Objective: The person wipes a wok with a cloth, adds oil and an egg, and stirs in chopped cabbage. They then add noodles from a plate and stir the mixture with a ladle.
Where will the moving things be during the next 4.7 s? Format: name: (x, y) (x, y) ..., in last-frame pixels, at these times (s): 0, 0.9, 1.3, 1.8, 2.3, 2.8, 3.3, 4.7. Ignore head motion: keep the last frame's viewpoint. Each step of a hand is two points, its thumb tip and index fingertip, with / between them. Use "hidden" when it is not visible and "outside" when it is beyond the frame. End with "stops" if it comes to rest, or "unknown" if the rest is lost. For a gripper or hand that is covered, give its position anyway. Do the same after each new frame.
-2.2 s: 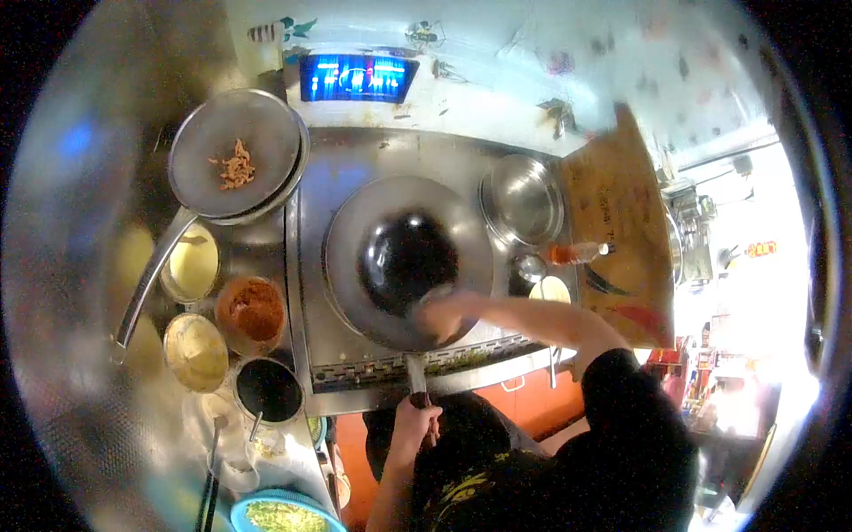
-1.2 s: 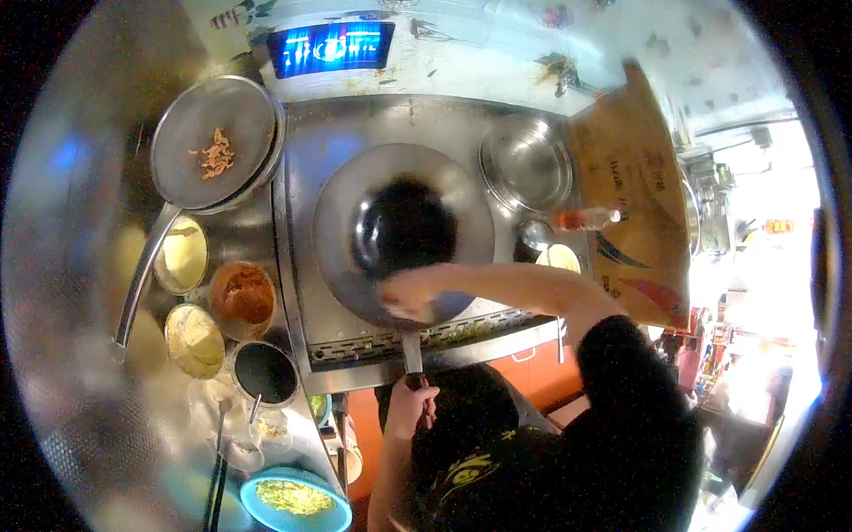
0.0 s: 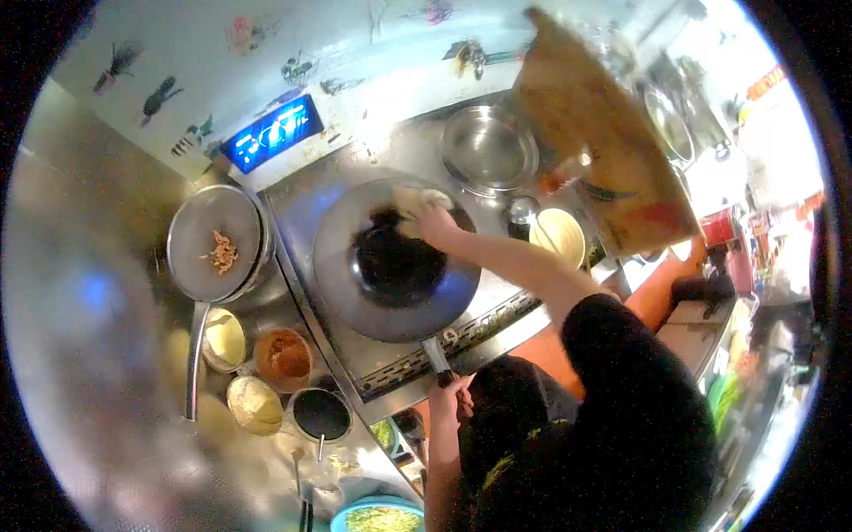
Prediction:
beige wiping cloth: (419, 203) (500, 357) (539, 324) (594, 257) (550, 241) (570, 194) (565, 288) (676, 211)
long-handled metal ladle: (524, 211) (544, 217) (570, 253) (599, 298) (646, 212) (601, 249) (595, 274) (485, 171)
left hand: (463, 376)/(462, 386) (507, 352)/(534, 330) (565, 333)/(565, 309) (623, 235)/(626, 240) (593, 262)/(588, 258) (614, 203)/(611, 197) (584, 302)/(580, 286) (561, 483)/(558, 449)
right hand: (424, 246)/(419, 239) (607, 309)/(611, 301) (593, 304)/(591, 304) (618, 337)/(611, 329) (649, 332)/(635, 343) (669, 352)/(663, 361) (664, 359)/(660, 369) (594, 297)/(597, 305)

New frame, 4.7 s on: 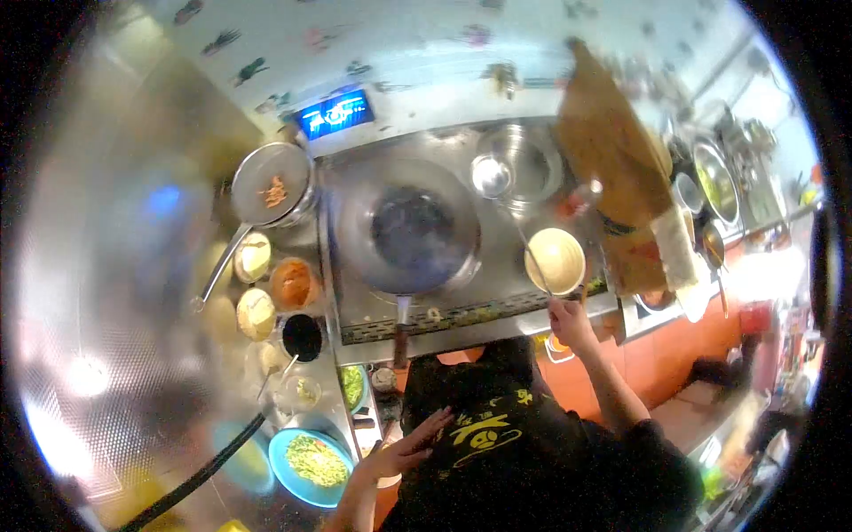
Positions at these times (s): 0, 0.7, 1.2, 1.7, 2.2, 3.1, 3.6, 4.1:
long-handled metal ladle: (491, 177) (316, 164) (258, 175) (256, 201) (268, 168) (388, 246) (443, 271) hidden
mesh strainer with metal handle: (270, 185) (267, 184) (213, 145) (216, 164) (228, 175) (259, 186) (360, 156) (683, 174)
small pile of cooked meat strips: (274, 192) (270, 193) (218, 151) (222, 169) (234, 180) (266, 193) (369, 177) (688, 196)
left hand: (436, 453)/(448, 419) (226, 296)/(221, 292) (195, 292)/(191, 291) (198, 306)/(195, 305) (215, 308)/(213, 304) (249, 335)/(247, 325) (309, 390)/(311, 370) (665, 396)/(662, 368)
right hand: (553, 308)/(554, 316) (412, 261)/(412, 245) (324, 216)/(321, 210) (310, 215)/(303, 211) (345, 222)/(341, 210) (460, 331)/(459, 305) (475, 350)/(482, 320) (652, 381)/(652, 372)

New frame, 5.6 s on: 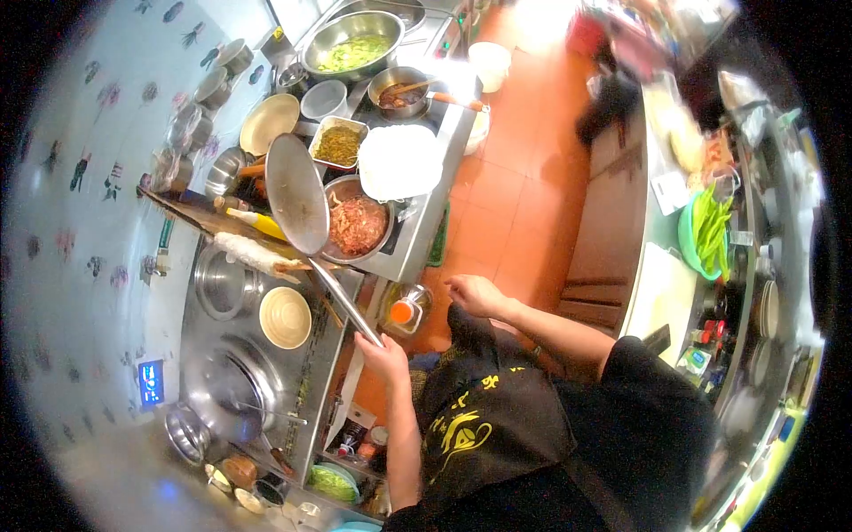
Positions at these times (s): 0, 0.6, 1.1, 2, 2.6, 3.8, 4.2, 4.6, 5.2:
long-handled metal ladle: (240, 403) (240, 403) (240, 403) (240, 403) (240, 403) (232, 394) (236, 410) (216, 390) (224, 384)
mesh strainer with metal handle: (297, 194) (292, 199) (294, 195) (196, 171) (163, 460) (177, 444) stops
left hand: (383, 335)/(356, 332) (393, 338)/(364, 335) (384, 338)/(355, 334) (342, 340)/(328, 331) (227, 496)/(223, 493) (264, 508)/(271, 508) (324, 487)/(332, 490) (323, 488)/(324, 483) (267, 466)/(274, 462)
right hand: (453, 293)/(449, 284) (336, 234)/(326, 221) (325, 214)/(317, 196) (413, 275)/(410, 269) (346, 379)/(349, 371) (253, 429)/(249, 422) (265, 437)/(261, 431) (268, 427)/(260, 414) (276, 425)/(272, 411)

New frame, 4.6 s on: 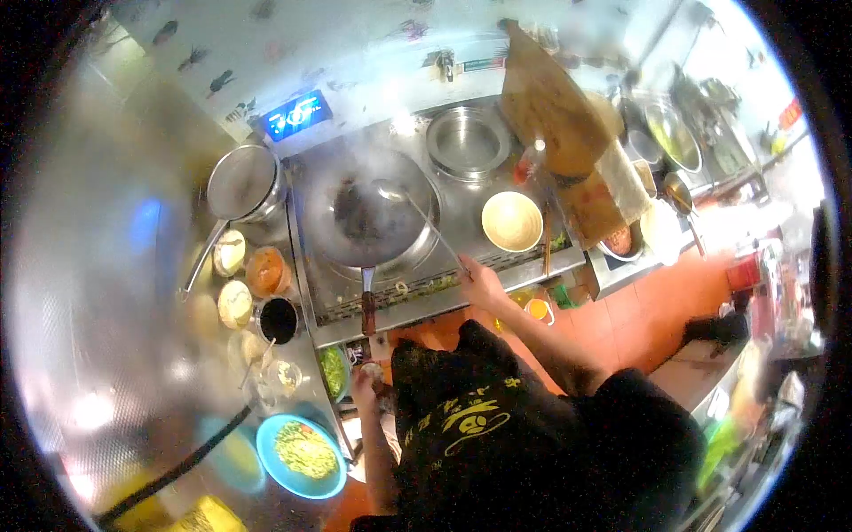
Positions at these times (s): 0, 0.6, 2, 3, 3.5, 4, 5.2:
left hand: (367, 375)/(369, 371) (369, 302)/(383, 307) (380, 309)/(375, 311) (396, 319)/(392, 327) (391, 308)/(387, 313) stops
right hand: (459, 275)/(459, 258) (467, 281)/(469, 268) (449, 290)/(447, 285) (475, 282)/(473, 275) (472, 283)/(469, 274) (468, 287)/(464, 278) (472, 291)/(471, 279)

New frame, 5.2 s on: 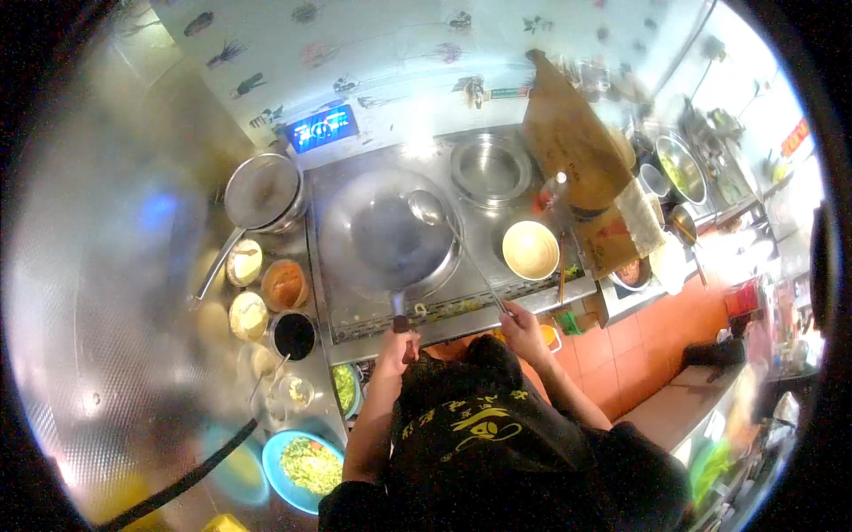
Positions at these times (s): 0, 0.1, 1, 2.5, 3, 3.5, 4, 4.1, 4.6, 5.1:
steel wok with wooden handle: (386, 231) (387, 234) (390, 232) (396, 231) (411, 226) (417, 231) (401, 227) (400, 228) (387, 231) (379, 233)
long-handled metal ladle: (425, 207) (427, 207) (424, 205) (407, 217) (427, 220) (420, 234) (413, 215) (417, 213) (412, 213) (402, 223)
right hand: (502, 318)/(500, 306) (502, 318)/(500, 306) (496, 313)/(494, 302) (476, 319)/(475, 313) (475, 317)/(475, 316) (461, 323)/(462, 320) (463, 321)/(465, 326) (467, 319)/(469, 324) (461, 319)/(462, 323) (443, 333)/(446, 342)

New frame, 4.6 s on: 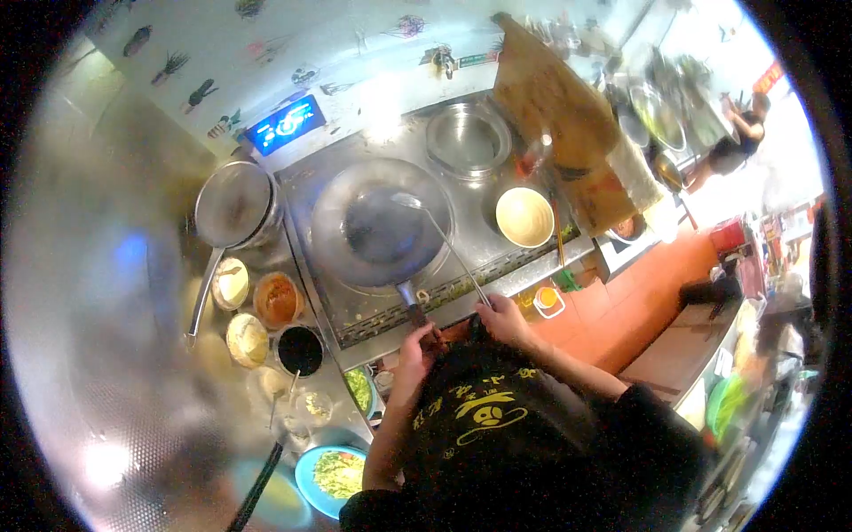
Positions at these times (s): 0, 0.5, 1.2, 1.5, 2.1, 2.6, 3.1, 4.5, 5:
steel wok with wooden handle: (379, 223) (369, 228) (372, 230) (381, 218) (378, 225) (305, 173) (222, 165) (382, 217) (345, 227)
long-handled metal ladle: (406, 201) (396, 213) (396, 206) (400, 199) (400, 193) (346, 156) (200, 163) (415, 162) (338, 196)
left hand: (426, 325)/(433, 327) (426, 321)/(431, 327) (422, 321)/(434, 329) (425, 317)/(434, 321) (406, 330)/(402, 340) (328, 305)/(324, 304) (262, 288)/(265, 285) (429, 317)/(428, 325) (213, 308)/(197, 301)
right hand: (477, 305)/(478, 307) (461, 321)/(465, 331) (451, 318)/(450, 321) (443, 314)/(442, 317) (470, 307)/(471, 305) (471, 301)/(468, 299) (361, 271)/(358, 265) (514, 267)/(512, 270) (446, 277)/(441, 274)

